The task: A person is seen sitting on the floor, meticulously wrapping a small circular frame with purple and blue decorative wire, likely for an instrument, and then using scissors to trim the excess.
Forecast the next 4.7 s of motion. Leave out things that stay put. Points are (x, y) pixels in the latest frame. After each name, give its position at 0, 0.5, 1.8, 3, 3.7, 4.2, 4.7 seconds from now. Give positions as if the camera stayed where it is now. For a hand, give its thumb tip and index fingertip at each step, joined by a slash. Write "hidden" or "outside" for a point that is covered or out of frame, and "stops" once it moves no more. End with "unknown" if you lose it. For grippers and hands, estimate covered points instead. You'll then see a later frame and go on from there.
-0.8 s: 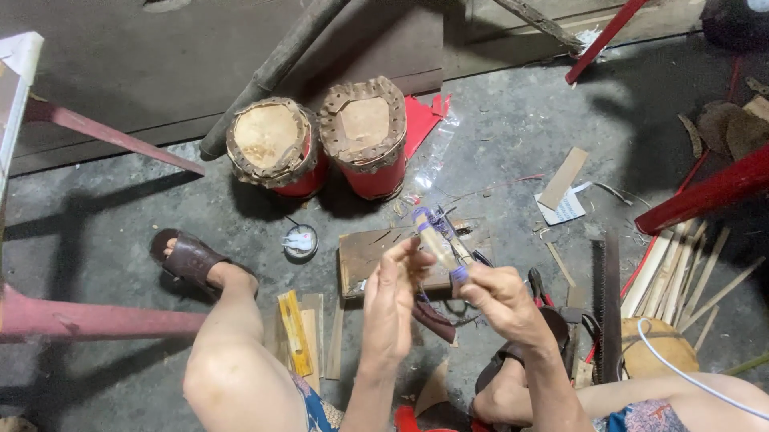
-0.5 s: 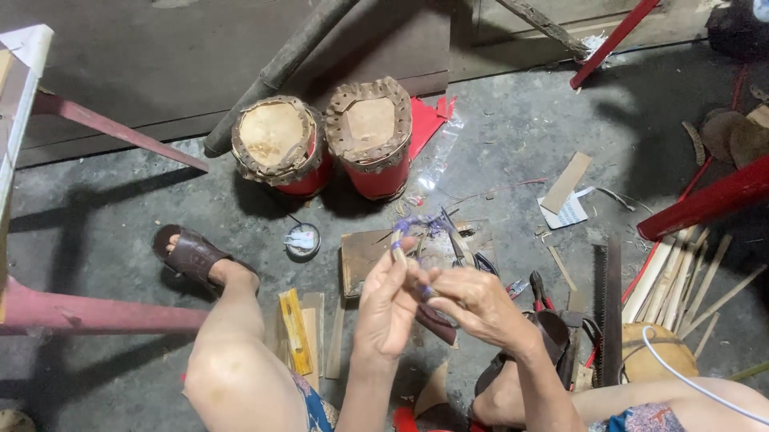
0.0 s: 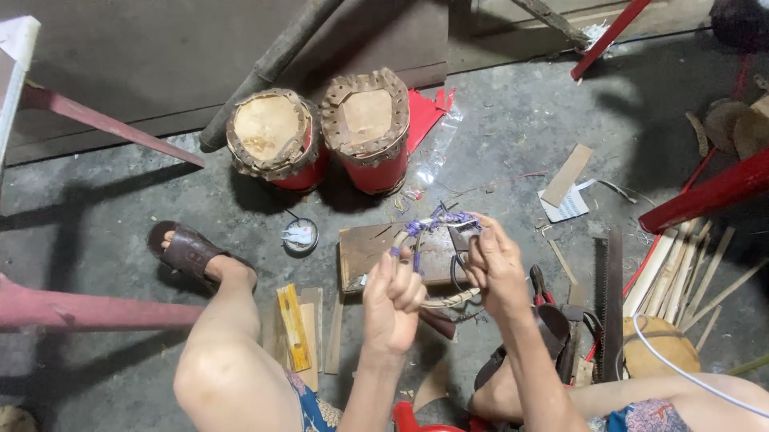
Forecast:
bamboo ring with purple wrapping: (437, 260) (427, 255) (443, 277) (438, 277) (422, 234) (353, 272) (356, 265)
left hand: (384, 252)/(407, 247) (367, 252)/(385, 278) (402, 285)/(400, 316) (388, 255)/(417, 268) (386, 253)/(396, 240) (330, 278)/(325, 277) (413, 269)/(404, 255)
right hand: (486, 230)/(463, 215) (490, 218)/(459, 208) (494, 251)/(478, 254) (465, 231)/(444, 238) (455, 234)/(450, 210) (469, 259)/(474, 253) (457, 275)/(472, 252)

